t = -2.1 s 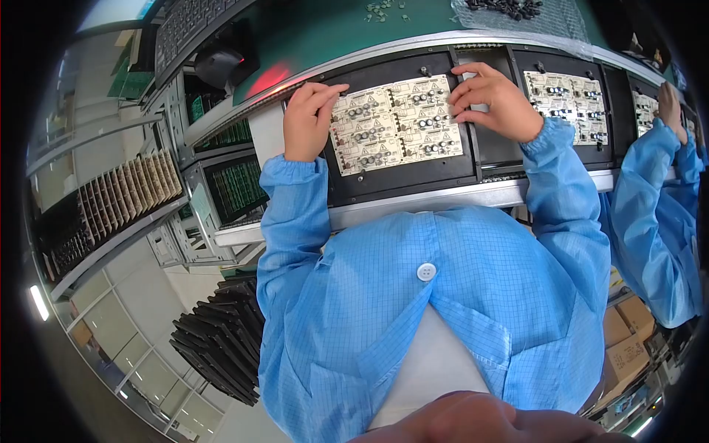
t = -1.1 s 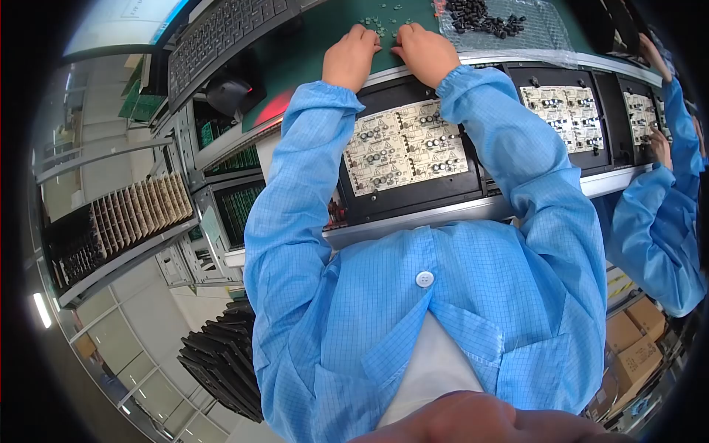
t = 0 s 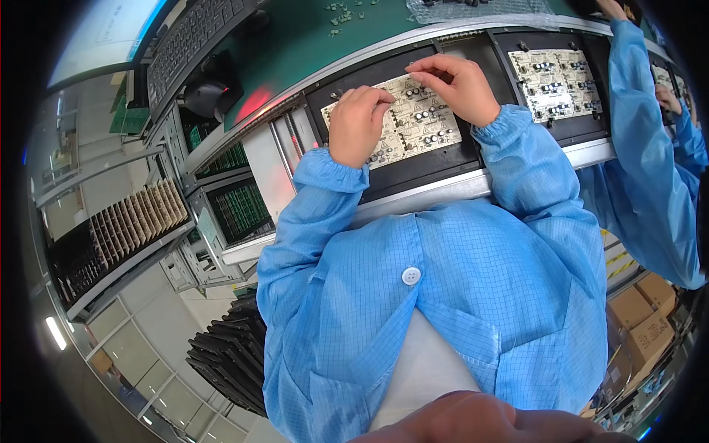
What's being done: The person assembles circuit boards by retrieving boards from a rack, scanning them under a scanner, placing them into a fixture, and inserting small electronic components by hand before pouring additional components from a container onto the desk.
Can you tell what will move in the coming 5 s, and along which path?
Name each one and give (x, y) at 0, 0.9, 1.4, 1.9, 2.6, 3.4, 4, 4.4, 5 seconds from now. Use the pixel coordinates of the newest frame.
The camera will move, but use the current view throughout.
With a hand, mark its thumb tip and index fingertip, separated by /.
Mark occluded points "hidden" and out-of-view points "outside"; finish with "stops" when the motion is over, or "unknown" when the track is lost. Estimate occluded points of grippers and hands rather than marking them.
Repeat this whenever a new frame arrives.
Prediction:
left hand: (388, 106)/(388, 101) (363, 114)/(368, 92) (369, 124)/(371, 116) (394, 145)/(395, 138) (414, 151)/(416, 146) (344, 62)/(342, 53) (313, 59)/(312, 52) (322, 117)/(323, 109) (357, 140)/(357, 134)
right hand: (416, 78)/(409, 68) (410, 128)/(410, 123) (416, 130)/(412, 124) (374, 5)/(379, 4) (381, 30)/(387, 26) (418, 65)/(412, 58) (359, 117)/(361, 109) (365, 117)/(367, 110) (354, 43)/(362, 37)

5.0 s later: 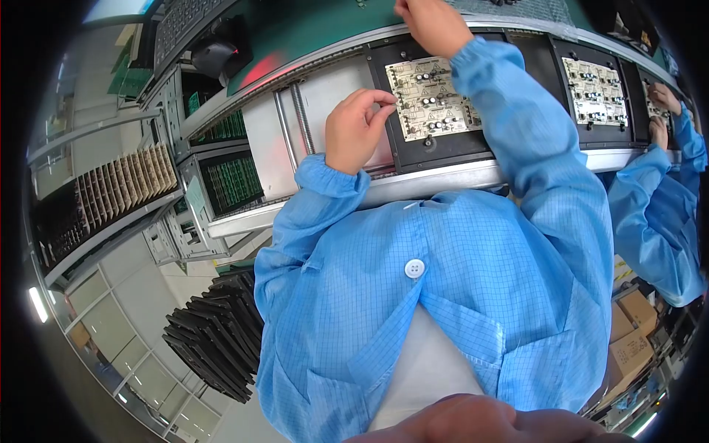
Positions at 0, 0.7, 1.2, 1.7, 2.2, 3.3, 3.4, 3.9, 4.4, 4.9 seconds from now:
black board fixture: hidden hidden hidden (204, 365) (204, 365) (203, 358) (204, 357) (224, 201) (318, 123) (333, 121)
left hand: (390, 110)/(392, 103) (408, 115)/(415, 112) (401, 102)/(403, 80) (249, 188)/(230, 178) (236, 235)/(220, 233) (203, 355)/(197, 354) (200, 351)/(195, 353) (245, 231)/(245, 240) (314, 167)/(259, 150) (166, 187)/(162, 183)
right hand: (398, 14)/(406, 10) (440, 85)/(437, 77) (431, 125)/(432, 118) (434, 132)/(435, 129) (437, 126)/(434, 122) (440, 127)/(440, 122) (441, 126)/(440, 122) (418, 129)/(420, 103) (391, 166)/(385, 160) (408, 167)/(406, 161)

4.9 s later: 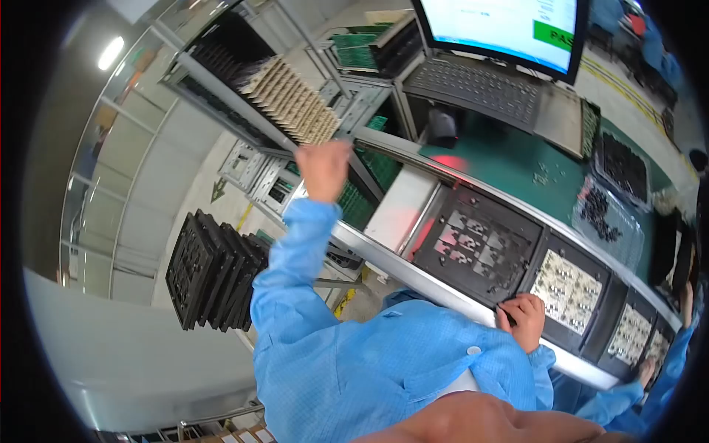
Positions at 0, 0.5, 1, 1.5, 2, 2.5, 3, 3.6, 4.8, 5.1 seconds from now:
black board fixture: (479, 244) (479, 248) (488, 254) (488, 254) (488, 254) (488, 254) (488, 254) (499, 255) (492, 255) (489, 255)
cream circuit board panel: (255, 75) (268, 69) (488, 226) (468, 204) (455, 167) (496, 236) (498, 252) (493, 254) stops
left hand: (346, 151)/(347, 146) (259, 93)/(262, 84) (421, 217)/(437, 231) (405, 180)/(411, 182) (418, 144)/(418, 141) (420, 193)/(421, 187) (458, 271)/(463, 256) (466, 238)/(471, 227) (523, 196)/(531, 187) (531, 189)/(531, 180)
right hand: (501, 312)/(505, 308) (513, 296)/(516, 297) (541, 229)/(523, 225) (527, 212)/(522, 207) (492, 192)/(493, 192) (527, 280)/(533, 277) (524, 296)/(527, 293) (512, 290)/(518, 292) (507, 313)/(514, 307) (534, 211)/(542, 202)

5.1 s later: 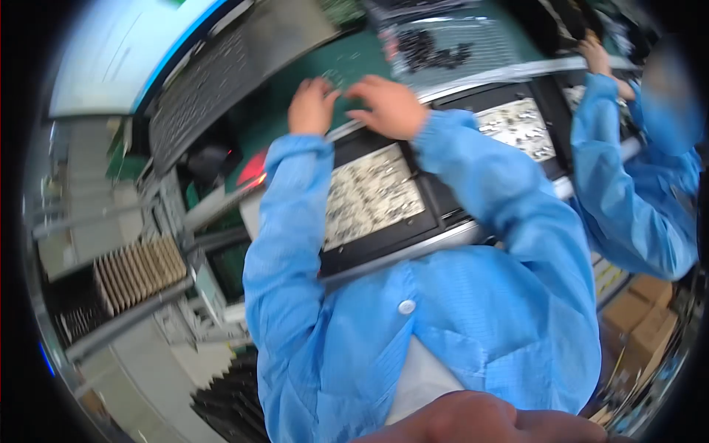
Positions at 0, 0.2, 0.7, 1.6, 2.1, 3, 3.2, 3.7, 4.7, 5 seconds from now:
left hand: (336, 94)/(327, 88) (315, 95)/(314, 89) (282, 110)/(289, 105) (341, 188)/(351, 185) (356, 184)/(357, 180) (334, 198)/(336, 185) (340, 203)/(342, 196) (368, 227)/(366, 222) (300, 213)/(296, 194) (297, 213)/(294, 200)
right hand: (352, 117)/(350, 98) (326, 88)/(327, 83) (344, 91)/(348, 83) (389, 149)/(374, 148) (386, 145)/(373, 141) (377, 204)/(377, 197) (374, 205)/(376, 200) (384, 193)/(376, 180) (331, 208)/(334, 201) (324, 201)/(323, 198)

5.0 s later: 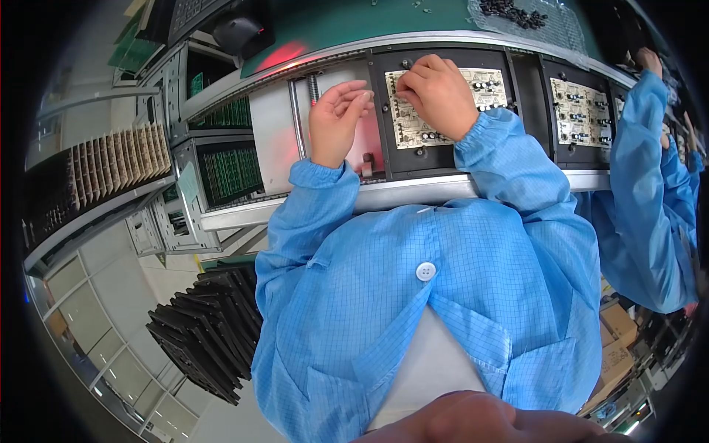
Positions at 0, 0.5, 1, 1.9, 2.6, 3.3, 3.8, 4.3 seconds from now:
left hand: (363, 96)/(361, 82) (370, 102)/(370, 92) (385, 111)/(390, 103) (408, 122)/(413, 119) (409, 121)/(415, 119) (404, 114)/(401, 104) (410, 116)/(407, 103) (406, 108)/(388, 94)
right hand: (402, 93)/(404, 88) (403, 93)/(407, 88) (420, 10)/(431, 9) (454, 62)/(447, 53) (443, 70)/(437, 60) (436, 86)/(432, 75) (431, 145)/(433, 139) (431, 141)/(435, 138)

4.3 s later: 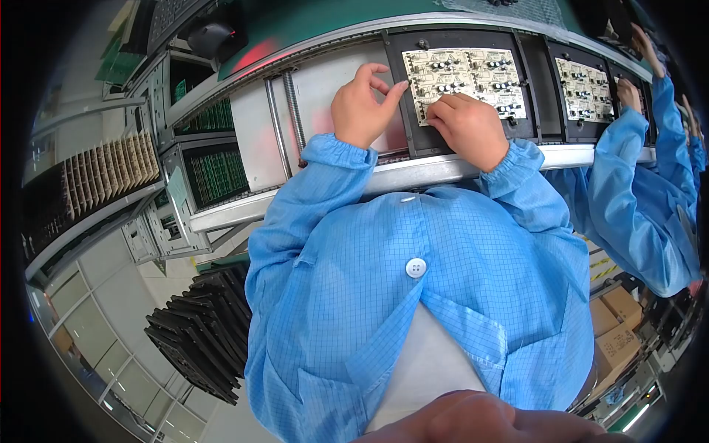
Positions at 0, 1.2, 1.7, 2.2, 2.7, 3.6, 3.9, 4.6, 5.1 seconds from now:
black board fixture: (188, 365) (188, 365) (159, 311) (280, 109) (302, 116) (315, 112) stops
cream circuit board panel: hidden hidden hidden (66, 214) (66, 214) (65, 201) (129, 158) (216, 84) (213, 76)
left hand: (403, 87)/(383, 74) (164, 315)/(147, 319) (179, 314)/(147, 315) (328, 161)/(332, 131) (248, 158)/(228, 141) (80, 209)/(74, 201) (141, 210)/(135, 206) (185, 103)/(182, 101) (188, 93)/(183, 92)
right hand: (432, 121)/(436, 117) (378, 147)/(379, 135) (371, 152)/(369, 143) (353, 159)/(346, 152) (363, 165)/(356, 160) (358, 130)/(360, 130) (313, 50)/(307, 41) (275, 61)/(275, 46) (261, 56)/(264, 42)

